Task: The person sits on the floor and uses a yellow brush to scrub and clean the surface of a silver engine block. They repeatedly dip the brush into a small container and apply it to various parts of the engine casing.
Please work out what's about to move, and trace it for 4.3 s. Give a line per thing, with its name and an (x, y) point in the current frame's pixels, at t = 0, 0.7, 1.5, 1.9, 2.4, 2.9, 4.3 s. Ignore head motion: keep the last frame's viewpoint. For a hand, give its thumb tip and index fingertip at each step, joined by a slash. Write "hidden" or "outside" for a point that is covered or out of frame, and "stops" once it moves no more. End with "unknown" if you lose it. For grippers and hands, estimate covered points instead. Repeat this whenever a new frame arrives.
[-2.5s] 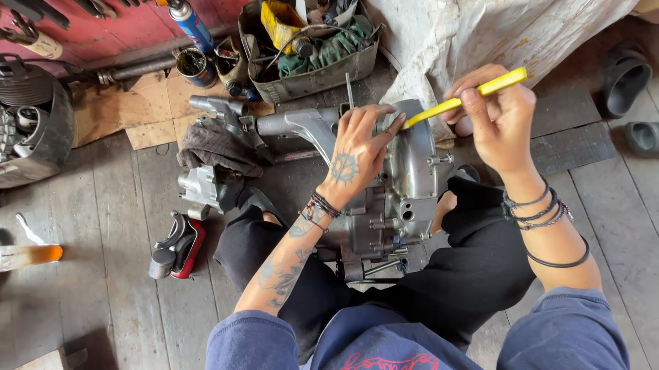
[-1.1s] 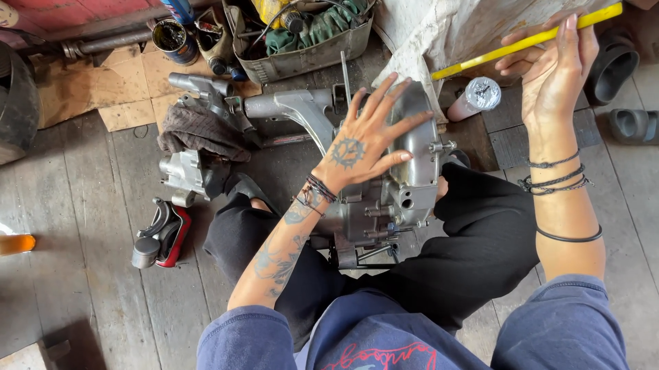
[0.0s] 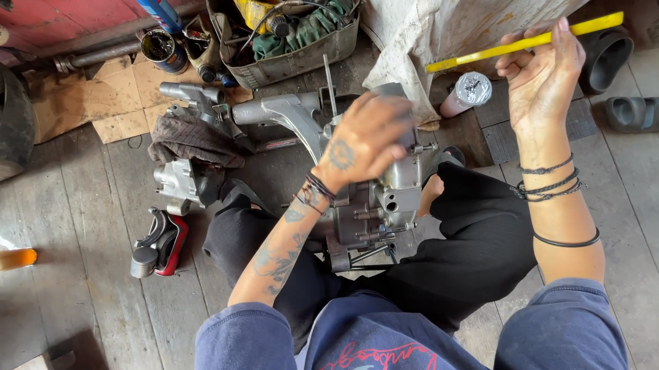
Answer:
yellow-handled brush: (525, 43) (517, 50) (458, 105) (441, 120) (443, 114) (440, 102) (439, 106)
silver engine block: (360, 175) (361, 173) (352, 181) (352, 187) (352, 185) (355, 184) (361, 180)
left hand: (408, 149)/(416, 122) (404, 123)/(419, 96) (365, 113)/(362, 85) (292, 90)/(366, 81) (301, 96)/(374, 83) (382, 131)/(374, 87) (380, 151)/(363, 98)
right hand: (566, 29)/(532, 37) (554, 34)/(526, 44) (485, 79)/(469, 96) (448, 90)/(440, 111) (453, 88)/(438, 100) (453, 69)/(443, 80) (440, 77)/(440, 87)

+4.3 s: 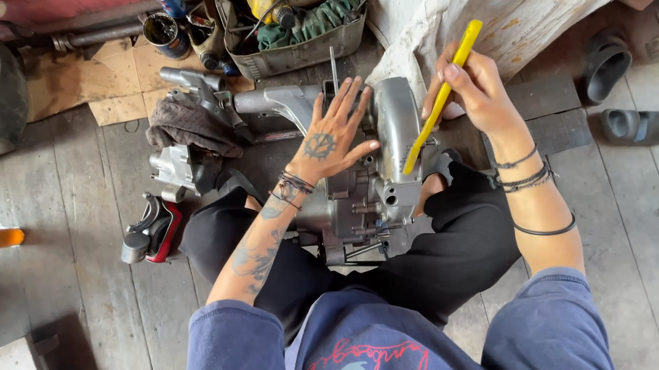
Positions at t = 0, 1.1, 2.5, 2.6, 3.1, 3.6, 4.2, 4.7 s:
yellow-handled brush: (443, 98) (449, 62) (463, 72) (431, 106) (467, 122) (451, 121) (486, 94) (416, 172)
silver engine block: (360, 170) (359, 153) (361, 160) stops
left hand: (381, 142)/(367, 88) (340, 145)/(346, 129) (391, 194)/(392, 95) (391, 193)/(393, 96) (392, 189)/(391, 95) stops
right hand: (446, 68)/(445, 79) (440, 52)/(455, 55) (464, 52)/(463, 56) (423, 93)/(434, 91) (461, 108)/(472, 108) (443, 112)/(454, 110) (473, 81)/(485, 81) (383, 179)/(402, 165)

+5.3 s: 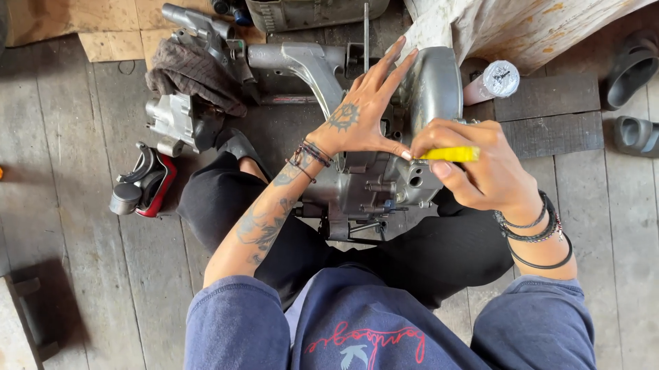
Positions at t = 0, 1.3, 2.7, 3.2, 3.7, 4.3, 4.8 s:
yellow-handled brush: (445, 155) (388, 179) (411, 165) (398, 154) (374, 166) (379, 163) (382, 147)
left hand: (418, 162)/(414, 54) (408, 139)/(405, 50) (395, 112)/(383, 73) (394, 104)/(393, 71) (389, 102)/(392, 77) (378, 104)/(385, 62) (383, 107)/(386, 63)
right hand: (429, 162)/(420, 160) (378, 185)/(388, 171) (395, 175)/(395, 160) (389, 166)/(381, 139) (371, 175)/(366, 151) (372, 174)/(368, 154) (372, 163)/(381, 152)

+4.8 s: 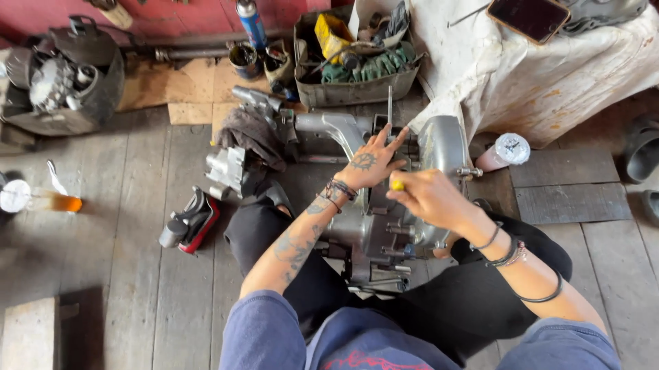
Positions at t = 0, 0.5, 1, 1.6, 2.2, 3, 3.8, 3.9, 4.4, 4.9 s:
yellow-handled brush: (397, 185) (448, 175) (451, 168) (428, 167) (447, 152) (409, 152) (411, 142) (418, 147) (415, 138) (441, 124)
right hand: (388, 195)/(396, 190) (445, 167)/(440, 188) (441, 169)/(439, 179) (434, 171)/(421, 182) (444, 151)/(439, 162) (396, 159)/(405, 156) (398, 146)/(407, 140) (406, 151)/(408, 143) (407, 143)/(409, 142) (437, 119)/(431, 128)

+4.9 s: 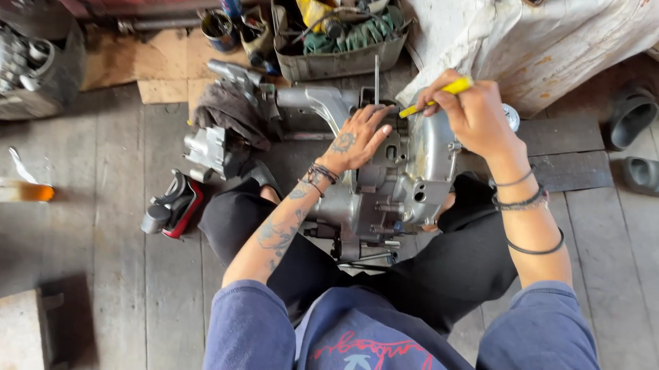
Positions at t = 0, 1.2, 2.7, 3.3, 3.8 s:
yellow-handled brush: (435, 99) (415, 71) (504, 28) (355, 98) (343, 145)
silver engine block: (375, 173) (380, 168) (378, 174) (371, 189) (379, 177)
left hand: (389, 129)/(391, 108) (355, 132)/(374, 112) (363, 126)/(370, 114) (362, 90)/(371, 88) (362, 146)/(362, 142)
right hand: (430, 93)/(424, 103) (406, 57)/(411, 73) outside (411, 159)/(407, 122) (460, 155)/(463, 118)

